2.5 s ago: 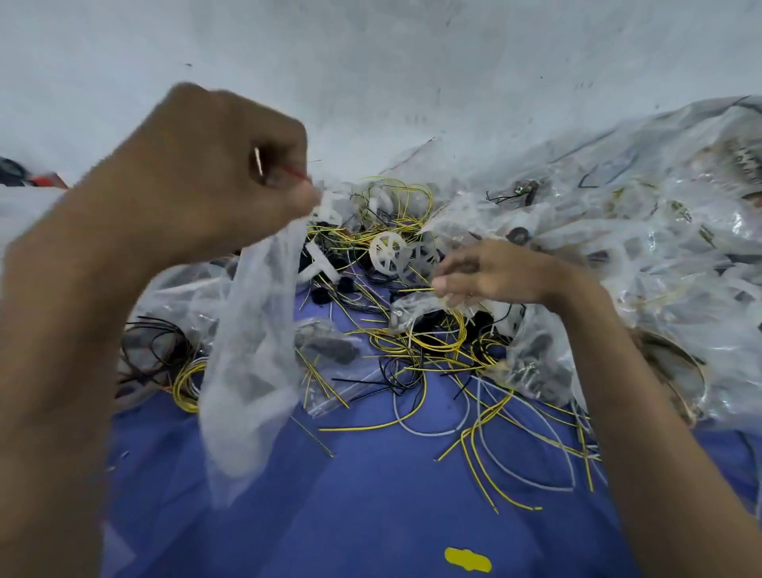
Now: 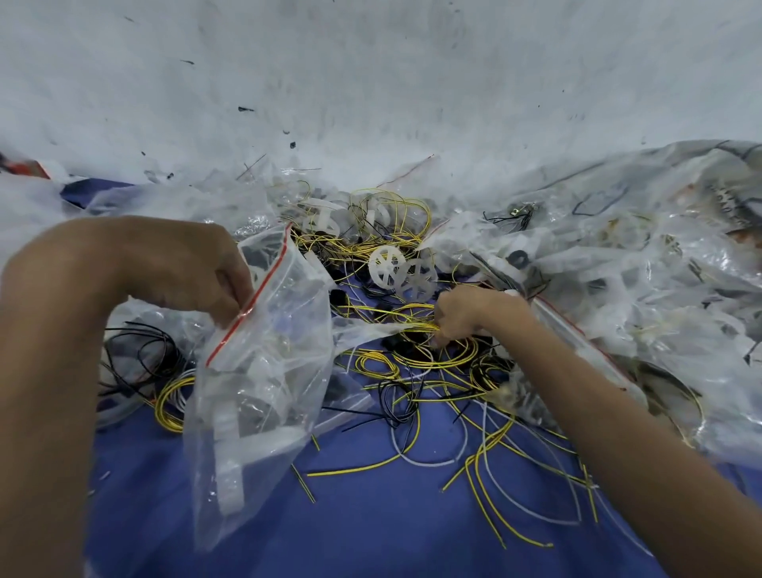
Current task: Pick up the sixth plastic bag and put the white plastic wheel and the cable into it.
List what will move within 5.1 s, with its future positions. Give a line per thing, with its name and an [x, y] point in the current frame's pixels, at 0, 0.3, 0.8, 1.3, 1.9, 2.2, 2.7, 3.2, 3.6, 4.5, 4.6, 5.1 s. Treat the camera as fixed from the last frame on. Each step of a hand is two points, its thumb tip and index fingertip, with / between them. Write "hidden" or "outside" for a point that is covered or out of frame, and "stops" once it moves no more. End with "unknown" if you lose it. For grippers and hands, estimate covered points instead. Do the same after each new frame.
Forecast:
clear zip bag with red seal holding white wheels: [260, 387] [264, 390] [272, 391] [286, 392] [283, 393] [285, 393] [286, 395] [291, 417] [278, 411] [284, 394] [287, 404] [297, 398]
coiled yellow cable: [436, 343] [447, 325] [463, 238] [474, 249] [405, 289] [400, 305] [435, 216] [410, 262] [409, 294] [440, 289] [436, 290] [466, 207]
left hand: [230, 334]/[243, 332] [245, 314]/[256, 319] [264, 296]/[271, 309] [278, 285]/[298, 293] [269, 283]/[296, 298] [269, 288]/[296, 302] [297, 270]/[311, 278] [374, 262]/[348, 291] [330, 281]/[322, 306] [300, 281]/[305, 300] [304, 315]/[306, 336] [342, 321]/[358, 283]
right hand: [429, 343]/[449, 329] [467, 301]/[456, 288] [484, 200]/[476, 216] [505, 217]/[485, 231] [426, 295]/[435, 287] [432, 302]/[436, 303] [459, 183]/[458, 194] [444, 231]/[431, 237] [465, 281]/[458, 276] [429, 266]/[424, 290] [428, 273]/[421, 288] [448, 202]/[448, 200]

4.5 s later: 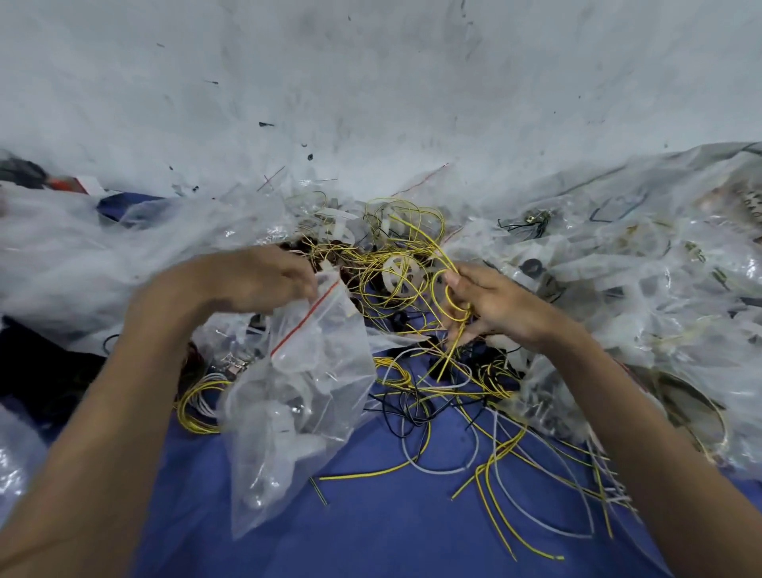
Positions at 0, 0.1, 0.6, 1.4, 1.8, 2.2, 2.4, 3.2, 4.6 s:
clear zip bag with red seal holding white wheels: [298, 399] [300, 409] [310, 403] [286, 407] [294, 382] [283, 381] [268, 383] [293, 339] [350, 255]
coiled yellow cable: [450, 298] [446, 298] [473, 218] [355, 331] [327, 335] [295, 339] [267, 357] [284, 361] [372, 335]
left hand: [313, 290]/[318, 308] [317, 323]/[319, 343] [354, 328]/[369, 292] [362, 311]/[384, 252] [335, 284]/[365, 231] [335, 260]/[338, 217] [318, 241]/[330, 193] [280, 191]/[332, 199] [272, 108]/[278, 139]
right hand: [439, 275]/[435, 298] [438, 282]/[431, 296] [457, 212]/[456, 211] [333, 332]/[337, 336] [308, 284]/[311, 287] [316, 305]/[308, 318] [278, 293]/[283, 314] [362, 269]/[375, 265] [456, 151]/[457, 147]

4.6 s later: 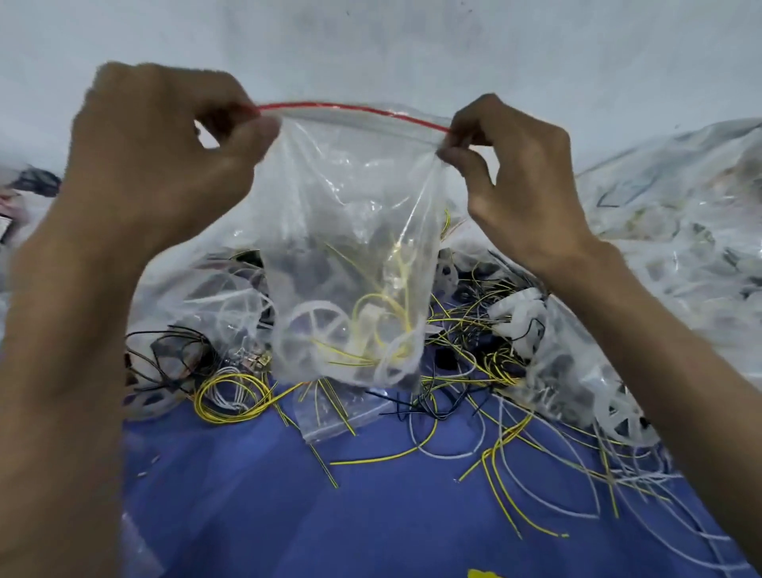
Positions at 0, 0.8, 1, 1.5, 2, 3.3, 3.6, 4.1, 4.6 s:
clear zip bag with red seal holding white wheels: [351, 248] hidden hidden hidden [304, 422] [297, 424] [296, 433] [304, 425] [305, 424]
coiled yellow cable: [375, 324] hidden hidden hidden hidden hidden hidden [312, 376] [317, 376]
white plastic wheel with stem: hidden [337, 268] [354, 267] [391, 265] [421, 263] stops
clear zip bag with wheels and metal parts: [583, 381] hidden hidden hidden [574, 396] [658, 446] stops
pair of white plastic wheels: [519, 319] [519, 319] [519, 319] [519, 319] [514, 329] [541, 389] stops
right hand: [451, 142]/[453, 138] [403, 282]/[390, 286] unknown

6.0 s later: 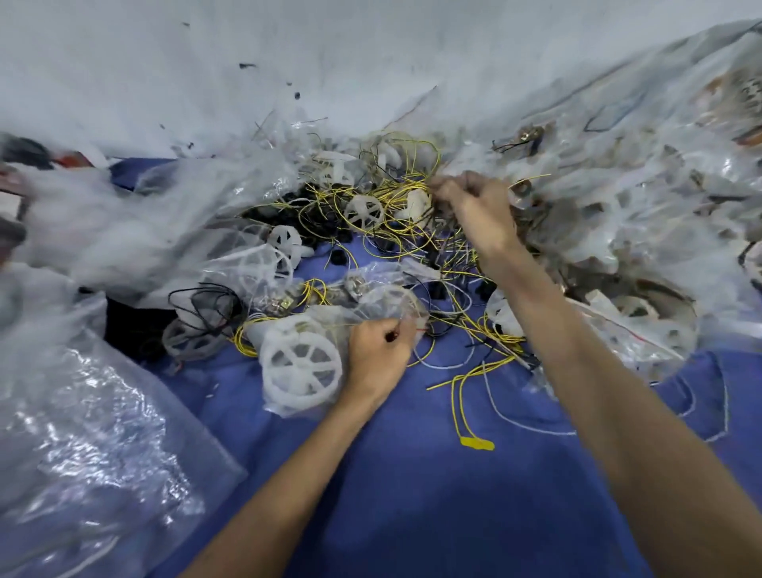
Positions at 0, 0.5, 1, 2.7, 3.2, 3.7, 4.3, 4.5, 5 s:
clear zip bag with red seal holding white wheels: [327, 352] [325, 351] [318, 355] [353, 346] [358, 352] [364, 344] [370, 286] [360, 258] [369, 290]
coiled yellow cable: hidden hidden hidden [334, 328] hidden hidden [357, 304] [346, 288] [344, 312]
coiled black cable: [443, 200] [447, 222] [430, 221] [385, 329] [362, 347] [333, 369] [377, 298] [358, 307] [369, 313]
left hand: [408, 316]/[388, 344] [393, 335]/[397, 318] [410, 321]/[391, 329] [419, 236]/[425, 215] [426, 258]/[401, 283] [415, 232]/[400, 253] [358, 211]/[335, 216] [341, 128]/[331, 135] [340, 183]/[340, 184]
right hand: [435, 191]/[438, 209] [442, 215]/[434, 223] [435, 198]/[421, 220] [419, 325]/[434, 337] unknown

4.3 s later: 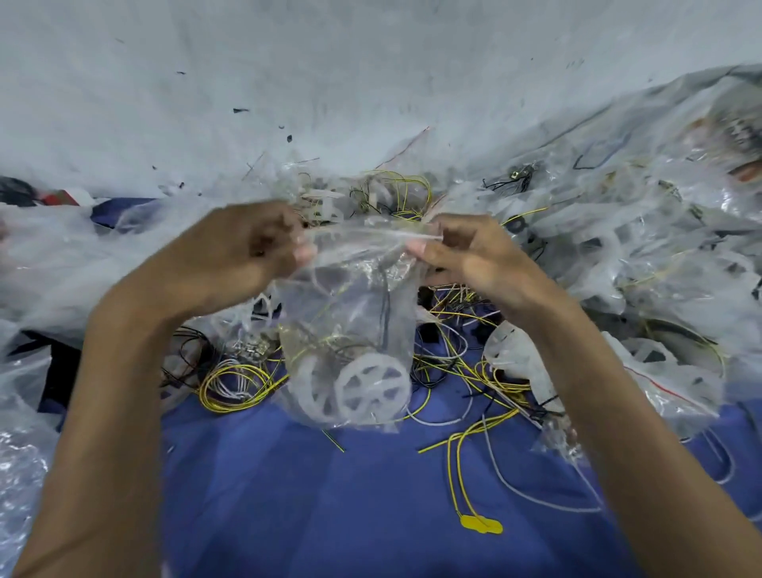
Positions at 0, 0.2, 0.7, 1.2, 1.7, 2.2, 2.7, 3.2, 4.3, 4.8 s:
clear zip bag with red seal holding white wheels: [349, 328] [332, 296] [348, 333] [343, 323] [343, 357] [336, 365] [293, 402] [298, 388] [307, 381] [277, 374]
coiled yellow cable: [333, 349] [315, 331] [318, 359] [322, 347] [275, 371] [278, 396] [261, 422] [263, 414] [279, 407] [251, 415]
coiled black cable: [357, 342] [329, 355] [348, 360] [340, 355] [326, 378] [311, 375] [292, 371] [281, 369] hidden hidden
small clear packet of metal parts: hidden hidden hidden hidden hidden hidden hidden hidden [413, 237] [466, 211]
left hand: [334, 242]/[308, 248] [303, 144]/[291, 151] [315, 213]/[315, 214] [311, 232]/[289, 234] [339, 267]/[368, 270] [320, 362]/[299, 347] [364, 308]/[342, 324] [308, 312]/[316, 285] [307, 297]/[297, 278] [234, 293]/[272, 287]
right hand: [402, 245]/[401, 248] [421, 225]/[396, 218] [389, 262]/[393, 269] [398, 256]/[395, 245] [434, 281]/[419, 296] [399, 331]/[372, 333] [325, 355]/[326, 370] [375, 330]/[383, 316] [395, 224]/[393, 215] [446, 201]/[477, 204]

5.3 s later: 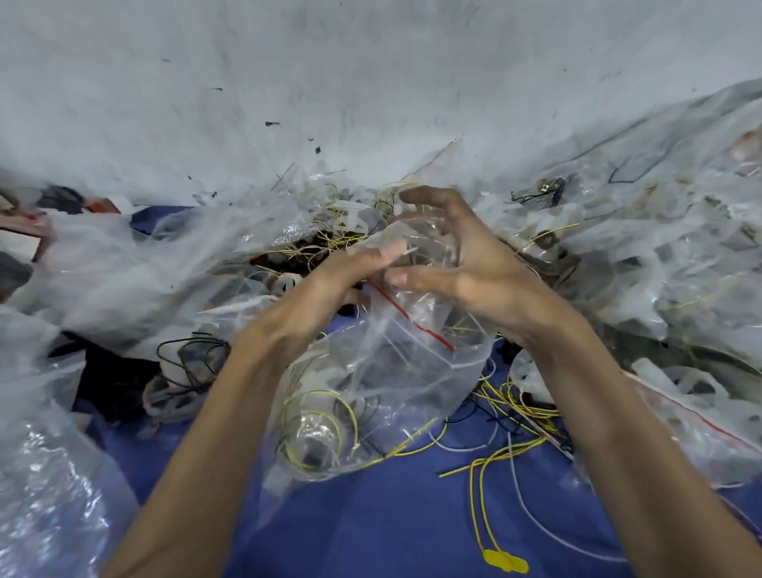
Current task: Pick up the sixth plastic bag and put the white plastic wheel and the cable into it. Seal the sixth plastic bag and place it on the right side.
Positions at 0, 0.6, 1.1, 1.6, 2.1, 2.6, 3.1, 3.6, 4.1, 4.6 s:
clear zip bag with red seal holding white wheels: [375, 375] [373, 374] [347, 357] [361, 322] [367, 356] [368, 364] [348, 347] [348, 339] [355, 326] [358, 333]
coiled yellow cable: [319, 427] [320, 426] [309, 420] [326, 386] [324, 390] [332, 401] [316, 400] [312, 396] [326, 387] [333, 398]
small clear packet of metal parts: [423, 250] [419, 258] [486, 213] [496, 231] [419, 278] [401, 337] [348, 335] [353, 345] [355, 334] [362, 333]
left hand: [421, 256]/[433, 276] [408, 239]/[386, 276] [349, 271]/[372, 269] [354, 279]/[376, 236] [407, 317]/[422, 257] [416, 291]/[437, 228] [376, 257]/[377, 215] [383, 249]/[381, 222] [324, 249]/[354, 240] [335, 239]/[342, 187]
right hand: [386, 280]/[399, 198] [412, 270]/[412, 255] [461, 232]/[463, 199] [457, 205]/[463, 233] [422, 295]/[432, 306] [376, 269]/[380, 280] [353, 324]/[357, 299] [375, 317]/[380, 315] [411, 280]/[425, 287] [413, 270]/[417, 275]

